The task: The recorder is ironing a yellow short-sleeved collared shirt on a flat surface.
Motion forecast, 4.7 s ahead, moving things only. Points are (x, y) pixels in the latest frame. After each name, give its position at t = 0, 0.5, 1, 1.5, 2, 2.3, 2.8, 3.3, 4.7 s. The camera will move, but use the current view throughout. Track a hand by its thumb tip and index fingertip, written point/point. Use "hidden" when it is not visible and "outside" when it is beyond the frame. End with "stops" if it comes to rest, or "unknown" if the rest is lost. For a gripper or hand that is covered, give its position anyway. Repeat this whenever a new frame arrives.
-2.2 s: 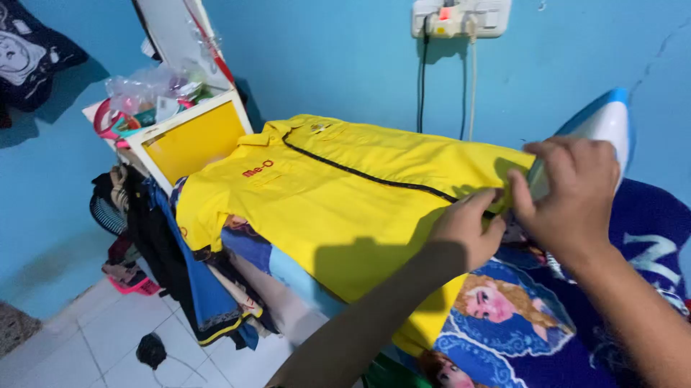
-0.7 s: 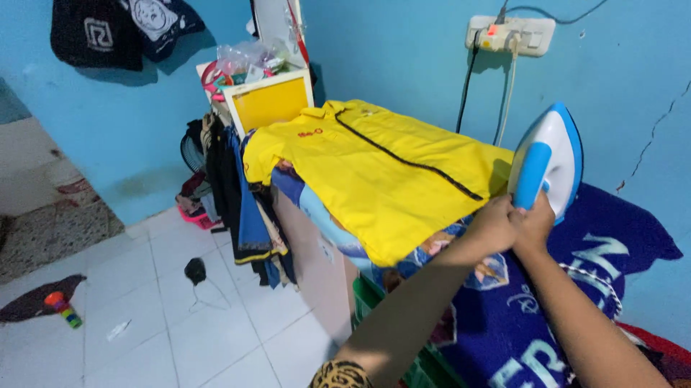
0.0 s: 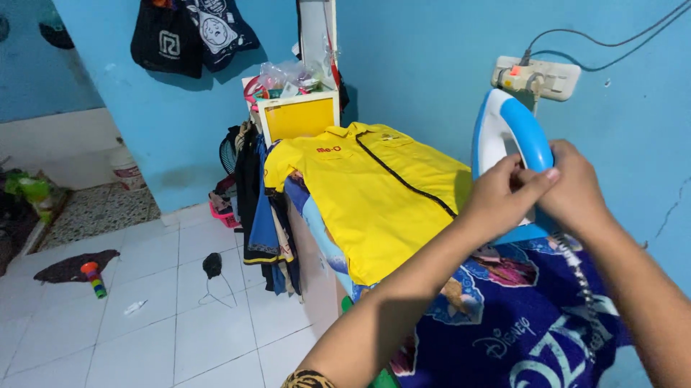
blue and white iron: (510, 162) (427, 129) (366, 130) (354, 152) (348, 147) (358, 148) (348, 140) (352, 142) (335, 140)
left hand: (556, 176)/(543, 174) (445, 106)/(442, 116) (368, 109)/(369, 117) (336, 141)/(336, 141) (336, 161)/(325, 151) (337, 152)/(332, 151) (334, 153)/(326, 144) (331, 155)/(323, 147) (314, 147)/(307, 142)
right hand: (520, 173)/(540, 160) (424, 111)/(433, 101) (363, 113)/(366, 109) (344, 137)/(352, 137) (343, 130)/(351, 126) (353, 133)/(359, 130) (343, 126)/(348, 120) (344, 129)/(351, 123) (328, 127)/(334, 128)

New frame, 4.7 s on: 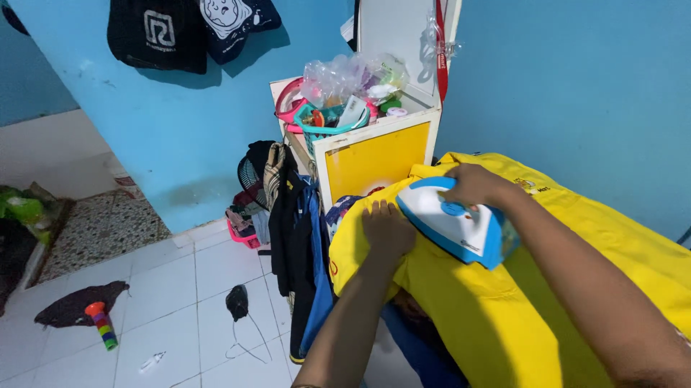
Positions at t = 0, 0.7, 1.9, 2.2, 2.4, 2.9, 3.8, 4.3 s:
blue and white iron: (456, 221) (454, 225) (435, 229) (416, 220) (420, 228) (436, 241) (427, 241) (416, 223)
left hand: (405, 218)/(388, 203) (394, 215)/(378, 199) (384, 220)/(376, 204) (377, 218)/(369, 196) (378, 219)/(367, 196) (379, 221)/(368, 200) (371, 219)/(362, 189) (370, 218)/(366, 196)
right hand: (444, 198)/(449, 194) (445, 204)/(445, 197) (428, 210)/(425, 190) (410, 200)/(412, 186) (416, 208)/(418, 193) (432, 220)/(432, 201) (423, 219)/(425, 203) (415, 205)/(417, 189)

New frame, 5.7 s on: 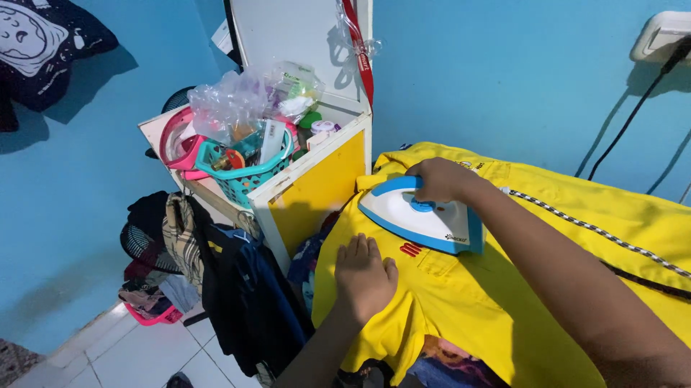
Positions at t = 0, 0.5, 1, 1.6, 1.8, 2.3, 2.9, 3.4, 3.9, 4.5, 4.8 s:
blue and white iron: (423, 216) (436, 217) (440, 217) (464, 226) (489, 237) (467, 230) (480, 233) (521, 253) (547, 269) (504, 261) (506, 266)
left hand: (389, 262)/(367, 238) (387, 262)/(366, 238) (387, 263)/(366, 239) (427, 241)/(404, 217) (423, 243)/(403, 218) (420, 243)/(401, 218) (418, 239)/(398, 216) (449, 265)/(419, 234) (449, 277)/(421, 242) (445, 277)/(409, 242) (445, 278)/(408, 242)
right hand: (419, 198)/(406, 180) (430, 195)/(421, 173) (442, 193)/(430, 172) (464, 201)/(455, 178) (485, 211)/(473, 186) (470, 205)/(458, 182) (477, 213)/(466, 185) (518, 232)/(503, 207) (548, 243)/(529, 216) (498, 239)/(484, 210) (504, 245)/(490, 217)

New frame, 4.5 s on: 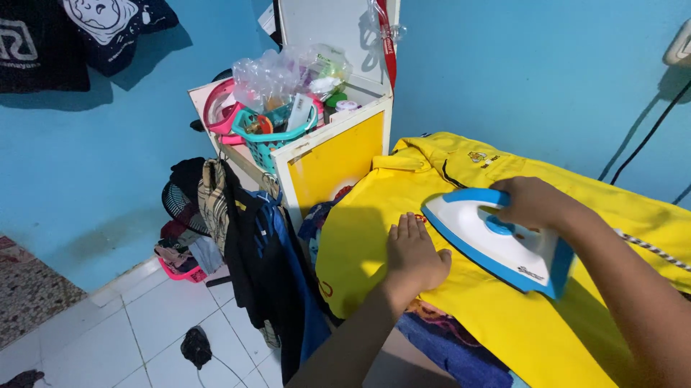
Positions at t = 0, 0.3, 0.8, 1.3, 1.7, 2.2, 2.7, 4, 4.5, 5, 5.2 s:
blue and white iron: (501, 239) (503, 243) (521, 260) (485, 249) (494, 253) (513, 277) (483, 272) (484, 300) (468, 291) (517, 328) (506, 306)
yellow collared shirt: (521, 259) (521, 259) (521, 259) (521, 259) (521, 259) (521, 259) (516, 255) (508, 260) (514, 267) (520, 273) (525, 268)
left hand: (445, 251)/(416, 217) (445, 251)/(415, 217) (436, 254)/(410, 221) (425, 254)/(399, 222) (421, 247)/(398, 216) (411, 244)/(395, 212) (396, 244)/(396, 218) (398, 287)/(400, 286) (397, 287)/(399, 286) (398, 294)/(400, 290) (430, 274)/(428, 265)
right hand: (497, 217)/(489, 192) (502, 223)/(494, 198) (520, 237)/(505, 211) (488, 228)/(476, 205) (494, 232)/(479, 210) (507, 251)/(493, 226) (479, 248)/(466, 226) (480, 274)/(479, 254) (453, 262)/(465, 234) (519, 301)/(512, 273) (503, 283)/(493, 252)

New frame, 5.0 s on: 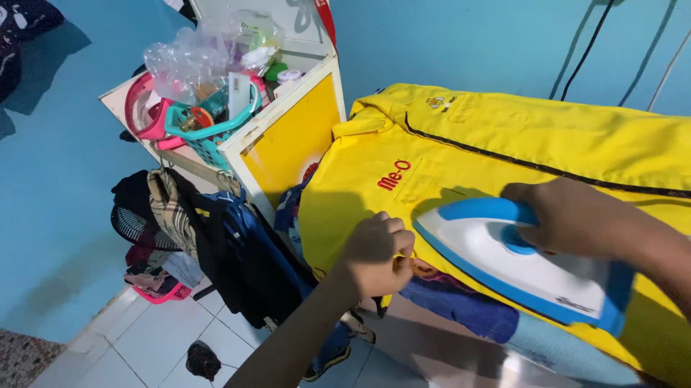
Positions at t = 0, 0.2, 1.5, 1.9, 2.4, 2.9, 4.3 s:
blue and white iron: (524, 260) (508, 241) (550, 217) (574, 224) (577, 210) (564, 196) (584, 193)
left hand: (400, 259)/(402, 255) (430, 231)/(426, 223) (495, 212)/(440, 184) (501, 238)/(446, 198) (500, 238)/(444, 197) (511, 247)/(470, 205) (570, 261)/(543, 226)
right hand: (521, 234)/(506, 208) (502, 221)/(484, 192) (550, 194)/(525, 172) (579, 197)/(552, 168) (585, 184)/(559, 158) (569, 171)/(551, 152) (590, 169)/(563, 143)

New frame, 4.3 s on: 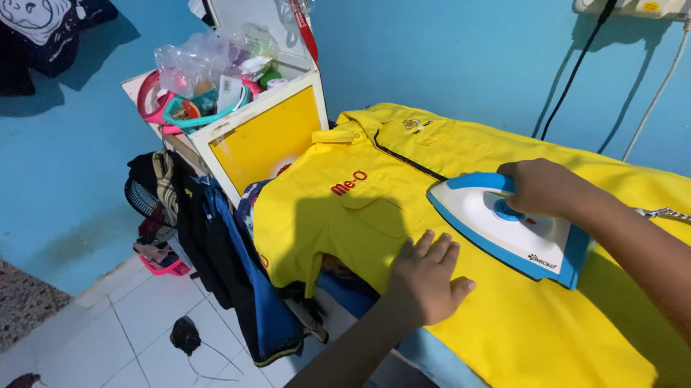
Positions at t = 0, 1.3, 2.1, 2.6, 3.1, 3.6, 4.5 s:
blue and white iron: (510, 226) (554, 259) (509, 260) (506, 275) (509, 280) (559, 318) (611, 372)
left hand: (468, 285)/(453, 249) (471, 284)/(434, 244) (455, 287)/(406, 242) (446, 296)/(406, 252) (444, 310)/(436, 299) (438, 312)/(436, 305) (469, 357)/(465, 347)
right hand: (514, 204)/(500, 177) (551, 236)/(530, 218) (508, 236)/(496, 219) (506, 252)/(490, 224) (511, 260)/(497, 226) (547, 291)/(533, 269) (604, 336)/(577, 296)

